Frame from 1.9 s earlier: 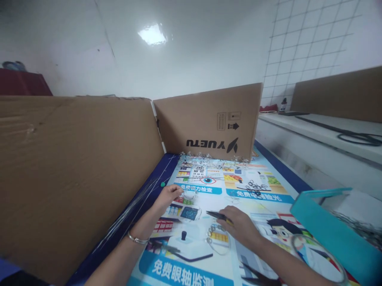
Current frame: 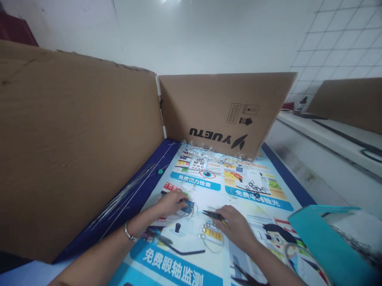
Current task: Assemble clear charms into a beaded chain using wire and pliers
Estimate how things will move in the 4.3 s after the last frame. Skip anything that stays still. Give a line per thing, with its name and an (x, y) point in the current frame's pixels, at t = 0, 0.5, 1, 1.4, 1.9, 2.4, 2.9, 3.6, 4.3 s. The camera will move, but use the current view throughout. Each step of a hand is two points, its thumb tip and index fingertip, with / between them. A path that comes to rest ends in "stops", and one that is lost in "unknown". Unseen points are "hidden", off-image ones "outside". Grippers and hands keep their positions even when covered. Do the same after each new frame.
curved wire with clear charms: (192, 209) (191, 211) (192, 210) (190, 213) (194, 217) (195, 220) (198, 223) (197, 220) (197, 220)
left hand: (186, 204)/(189, 203) (184, 206)/(186, 208) (186, 202)/(186, 205) (187, 206)/(187, 207) (186, 225)/(190, 209) (187, 221)/(192, 215) (193, 225)/(194, 226) (193, 220)/(192, 223) (191, 212)/(191, 217)

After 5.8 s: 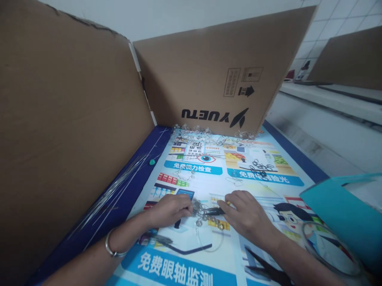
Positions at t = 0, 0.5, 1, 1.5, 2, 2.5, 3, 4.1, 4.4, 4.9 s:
yellow-handled pliers: (218, 211) (217, 209) (216, 211) (224, 204) (231, 193) stops
short strand of clear charms: (184, 176) (184, 176) (184, 176) (184, 176) (184, 176) (184, 176) (186, 178) (184, 174) (184, 173) (192, 182)
left hand: (190, 212)/(190, 216) (190, 211)/(190, 216) (191, 213)/(192, 217) (189, 201)/(191, 205) (174, 180)/(176, 183) (171, 178)/(174, 181) (182, 181)/(181, 181) (177, 174)/(184, 171) (182, 172)/(181, 168) (186, 178)/(184, 174)
right hand: (227, 208)/(219, 204) (226, 206)/(218, 203) (225, 208)/(217, 205) (222, 205)/(221, 201) (227, 194)/(227, 200) (228, 196)/(226, 200) (228, 195)/(226, 200) (227, 196)/(226, 201) stops

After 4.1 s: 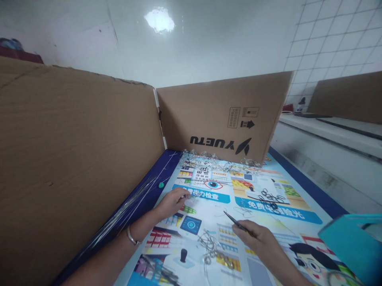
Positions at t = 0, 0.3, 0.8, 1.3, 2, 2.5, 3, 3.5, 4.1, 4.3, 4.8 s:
yellow-handled pliers: (239, 224) (238, 224) (238, 225) (238, 226) (238, 226) (238, 227) (240, 222) (225, 207) (233, 202) stops
short strand of clear charms: (192, 199) (192, 198) (200, 208) (201, 210) (202, 210) (204, 212) (207, 215) (210, 218) (223, 219) (223, 222) (218, 218)
left hand: (185, 199)/(191, 196) (190, 197)/(189, 193) (194, 204)/(192, 199) (196, 207)/(193, 200) (192, 198)/(194, 201) (193, 201)/(193, 202) (194, 202)/(197, 205) (199, 205)/(202, 206) (211, 203)/(214, 206) (213, 205)/(214, 207) (207, 209)/(206, 208)
right hand: (234, 228)/(235, 233) (235, 228)/(236, 234) (234, 229)/(236, 236) (234, 228)/(235, 235) (234, 229)/(235, 235) (235, 229)/(235, 236) (236, 224)/(237, 234) (222, 209)/(223, 216) (229, 205)/(231, 212) (228, 208)/(229, 215) (227, 208)/(232, 216)

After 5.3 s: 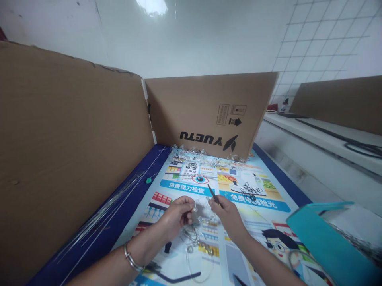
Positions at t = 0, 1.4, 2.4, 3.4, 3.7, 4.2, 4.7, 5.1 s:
yellow-handled pliers: (216, 199) (211, 202) (216, 201) (209, 208) (211, 206) stops
left hand: (195, 207)/(193, 206) (197, 203)/(197, 208) (191, 201)/(189, 205) (191, 198)/(192, 204) (189, 196)/(191, 201) (193, 200)/(194, 207) stops
right hand: (211, 201)/(214, 207) (207, 207)/(212, 212) (211, 205)/(214, 212) (206, 213)/(212, 220) (208, 209)/(210, 214) (213, 205)/(211, 204) (214, 206)/(211, 204) (213, 207)/(210, 207)

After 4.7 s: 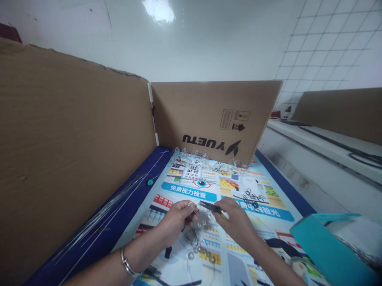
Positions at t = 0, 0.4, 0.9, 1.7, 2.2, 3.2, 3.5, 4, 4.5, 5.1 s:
yellow-handled pliers: (215, 209) (215, 211) (224, 209) (222, 211) (221, 211) (221, 212) (221, 212) (220, 211) (221, 211) (224, 208)
short strand of clear charms: (201, 218) (202, 221) (202, 216) (200, 216) (200, 216) (201, 216) (202, 216) (202, 216) (200, 214) (196, 210)
left hand: (195, 203)/(197, 212) (197, 206)/(198, 214) (194, 203)/(193, 212) (193, 206)/(195, 203) (194, 208)/(193, 203) (193, 205)/(195, 204) (194, 204)/(194, 204) (194, 204)/(194, 204) (193, 201)/(192, 200) (189, 198)/(189, 200)
right hand: (217, 211)/(213, 209) (216, 213)/(213, 212) (225, 211)/(222, 210) (223, 213)/(221, 211) (223, 214)/(221, 212) (223, 213)/(220, 211) (224, 212)/(220, 211) (223, 213)/(221, 212) (223, 212)/(220, 211) (224, 210)/(223, 212)

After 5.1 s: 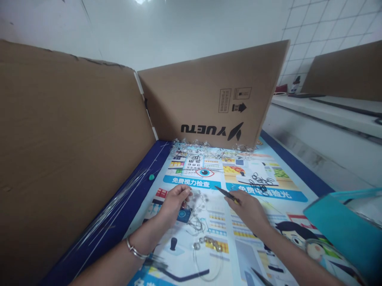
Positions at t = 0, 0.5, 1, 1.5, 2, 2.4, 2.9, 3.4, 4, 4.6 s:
yellow-handled pliers: (229, 195) (230, 196) (227, 203) (229, 205) (228, 201) (225, 198) (216, 197) (222, 199) stops
short strand of clear charms: (199, 201) (201, 205) (187, 197) (186, 194) (185, 198) (181, 196) (178, 195) (182, 195) (185, 199) (183, 200)
left hand: (190, 190)/(191, 192) (192, 193)/(192, 195) (177, 188)/(177, 190) (177, 185)/(177, 187) (175, 188)/(176, 188) (170, 188)/(173, 189) (169, 188)/(172, 190) (171, 189)/(174, 190) (175, 193)/(178, 194) (172, 190)/(179, 194)
right hand: (229, 198)/(228, 200) (228, 197)/(228, 199) (227, 206)/(228, 211) (233, 207)/(234, 209) (225, 203)/(228, 204) (222, 202)/(224, 198) (208, 199)/(208, 202) (190, 199)/(195, 198) (189, 202)/(193, 200) (189, 199)/(191, 203)

